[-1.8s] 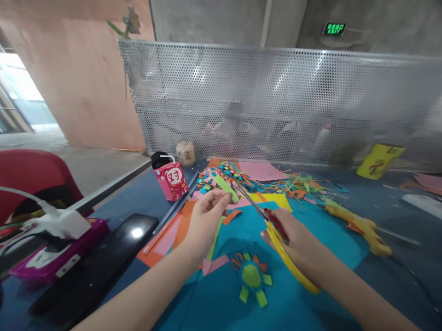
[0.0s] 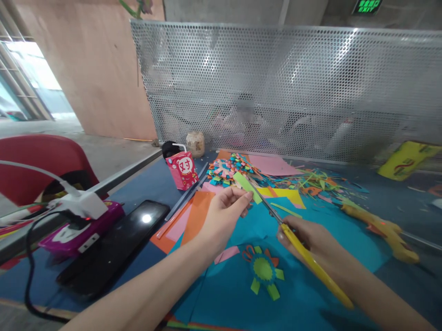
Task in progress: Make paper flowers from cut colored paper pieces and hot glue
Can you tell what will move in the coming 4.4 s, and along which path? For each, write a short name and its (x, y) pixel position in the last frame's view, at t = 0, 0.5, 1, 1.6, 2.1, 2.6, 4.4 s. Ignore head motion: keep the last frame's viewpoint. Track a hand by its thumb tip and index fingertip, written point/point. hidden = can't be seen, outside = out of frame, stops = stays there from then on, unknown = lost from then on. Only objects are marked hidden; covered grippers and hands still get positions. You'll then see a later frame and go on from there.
scissors with red and yellow handles: (287, 230) (289, 230) (291, 231) (292, 231) (291, 231) (291, 231) (298, 220)
light green paper strip: (247, 188) (250, 191) (252, 193) (257, 196) (258, 198) (261, 201) (252, 196)
yellow hot glue gun: (379, 228) (379, 228) (379, 228) (379, 228) (379, 228) (379, 228) (382, 219)
left hand: (256, 192)/(249, 201) (260, 195)/(251, 203) (260, 197)/(252, 205) (264, 200)/(254, 208) (268, 202)/(257, 211) (268, 206)/(258, 213) (258, 199)/(255, 205)
right hand: (274, 232)/(286, 244) (275, 233)/(288, 244) (277, 235)/(293, 245) (277, 234)/(294, 246) (276, 232)/(294, 245) (276, 231)/(294, 243) (362, 208)/(394, 230)

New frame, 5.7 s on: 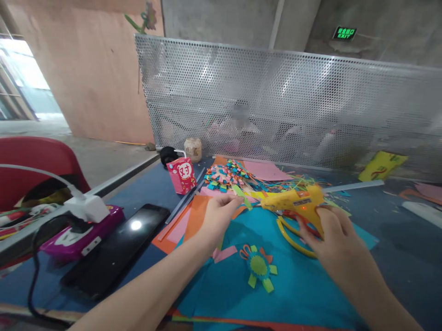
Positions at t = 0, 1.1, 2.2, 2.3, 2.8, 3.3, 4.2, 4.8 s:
light green paper strip: (242, 197) (247, 200) (248, 200) (246, 199) (247, 199) (255, 208) (256, 209) (263, 207)
yellow hot glue gun: (297, 201) (363, 229) (368, 234) stops
paper flower with green and orange petals: (258, 265) (258, 265) (263, 263) (264, 256) (270, 218) (277, 220) (276, 221) (281, 217)
left hand: (246, 197)/(245, 202) (249, 200)/(246, 209) (249, 199)/(246, 207) (249, 198)/(245, 206) (250, 201)/(250, 204) (259, 208)/(261, 209) (263, 211)/(263, 211) (255, 218)/(260, 206)
right hand: (301, 221)/(308, 212) (349, 225)/(373, 237) (264, 269)/(268, 252) (264, 263)/(270, 247) (263, 221)/(267, 214) (269, 224)/(275, 219) (269, 224)/(271, 217) (275, 220)/(282, 218)

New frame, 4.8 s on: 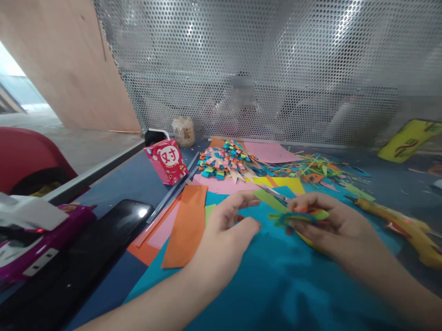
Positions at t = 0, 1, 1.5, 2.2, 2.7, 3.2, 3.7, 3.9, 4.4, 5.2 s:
light green paper strip: (270, 200) (313, 270) (312, 270) (263, 194) (263, 205) (291, 284) (308, 260) (289, 240) (277, 236) (279, 238)
yellow hot glue gun: (402, 226) (402, 226) (402, 226) (402, 226) (402, 226) (402, 226) (407, 222) (409, 214) (353, 210) (349, 209)
paper flower with green and orange petals: (298, 218) (299, 242) (298, 242) (293, 223) (296, 224) (293, 231) (290, 216) (275, 206) (265, 205) (264, 206)
left hand: (260, 218)/(266, 200) (291, 249)/(281, 216) (290, 247)/(281, 217) (255, 196)/(268, 234) (262, 208)/(288, 247) (278, 223)/(269, 223) (283, 216)/(263, 211) (273, 208)/(259, 207) (261, 205)/(250, 208) (262, 205)/(250, 210)
right hand: (289, 221)/(297, 216) (331, 265)/(300, 260) (326, 264)/(293, 260) (281, 219)/(281, 211) (285, 228)/(295, 222) (293, 225)/(294, 215) (384, 216)/(417, 237) (396, 218)/(411, 227) (362, 241)/(381, 221) (359, 243)/(370, 223)

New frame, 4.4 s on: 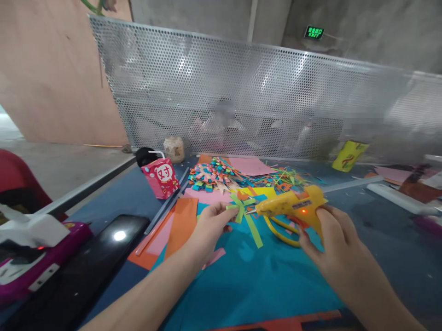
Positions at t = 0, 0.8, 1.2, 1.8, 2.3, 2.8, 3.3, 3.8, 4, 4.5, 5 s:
light green paper strip: (253, 230) (254, 231) (253, 230) (254, 229) (254, 228) (254, 229) (254, 229) (257, 235) (253, 236) (252, 189) (250, 208)
yellow hot glue gun: (296, 205) (293, 205) (294, 205) (295, 205) (296, 204) (293, 204) (329, 183) (322, 203) (342, 211) stops
paper flower with green and orange petals: (243, 207) (242, 207) (242, 207) (242, 206) (242, 205) (241, 205) (242, 204) (246, 209) (244, 209) (255, 214) (256, 228)
left hand: (241, 208)/(234, 212) (241, 208)/(233, 213) (240, 208)/(232, 212) (240, 207)/(232, 213) (240, 206)/(233, 212) (242, 206)/(231, 212) (241, 207)/(232, 212) (241, 208)/(236, 212) (238, 210)/(238, 211) (223, 194)/(225, 196) (246, 227)/(258, 197)
right hand: (302, 225)/(310, 210) (301, 227)/(305, 213) (304, 228)/(307, 217) (304, 229)/(305, 218) (310, 230)/(308, 218) (307, 227)/(308, 217) (325, 205)/(340, 190) (313, 200)/(319, 201) (258, 212)/(248, 199) (257, 216)/(266, 217) (261, 228)/(264, 230)

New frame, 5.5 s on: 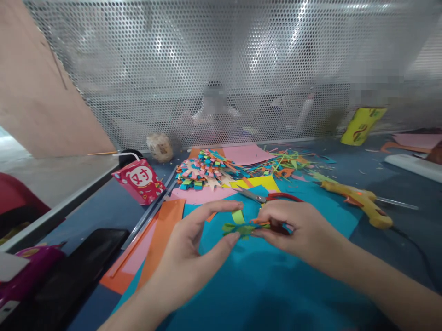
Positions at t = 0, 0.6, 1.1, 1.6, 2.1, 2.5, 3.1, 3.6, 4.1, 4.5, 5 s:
light green paper strip: (238, 218) (240, 245) (239, 240) (241, 224) (240, 227) (240, 229) (241, 227) (239, 226) (237, 226) stops
paper flower with green and orange petals: (244, 229) (250, 231) (249, 232) (248, 240) (247, 241) (247, 242) (247, 244) (247, 246) (246, 246) (246, 245) (246, 242)
left hand: (237, 232)/(238, 209) (241, 253)/(252, 230) (233, 244)/(248, 224) (233, 224)/(238, 219) (237, 232)/(243, 224) (238, 232)/(243, 231) (237, 226)/(245, 232) (227, 215)/(242, 221) (240, 228)/(243, 223) (240, 226)/(241, 220) (223, 207)/(235, 208)
right hand: (256, 229)/(260, 233) (275, 240)/(264, 242) (272, 238)/(264, 240) (257, 240)/(261, 240) (258, 240)/(258, 240) (258, 241)/(258, 241) (256, 242)/(257, 243) (252, 241)/(256, 244) (253, 242)/(257, 247) (252, 241)/(257, 245) (253, 237)/(260, 243)

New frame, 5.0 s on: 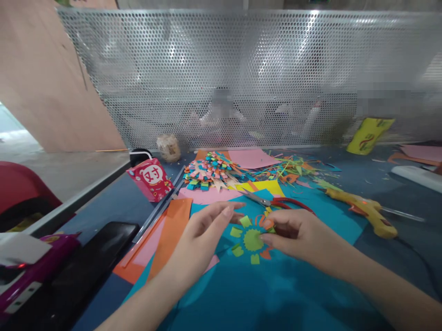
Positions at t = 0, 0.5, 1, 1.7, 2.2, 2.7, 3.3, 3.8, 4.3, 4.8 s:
light green paper strip: (245, 222) (249, 240) (248, 244) (245, 240) (243, 222) (243, 225) (242, 222) (236, 212) stops
paper flower with green and orange petals: (253, 240) (255, 224) (252, 227) (248, 232) (247, 239) (247, 243) (248, 241) (247, 227) stops
left hand: (233, 206)/(243, 208) (244, 226)/(240, 211) (253, 237)/(244, 212) (239, 217)/(244, 214) (242, 221)/(247, 217) (246, 222)/(246, 219) (247, 220)/(246, 220) (237, 209)/(237, 215) (236, 212)/(234, 212) (234, 206)/(235, 213)
right hand: (259, 235)/(265, 243) (285, 238)/(259, 227) (284, 247)/(262, 231) (267, 239)/(253, 235) (248, 240)/(259, 241) (247, 244)/(262, 250) (246, 241)/(258, 244) (251, 225)/(252, 220) (259, 205)/(260, 222) (250, 225)/(263, 238)

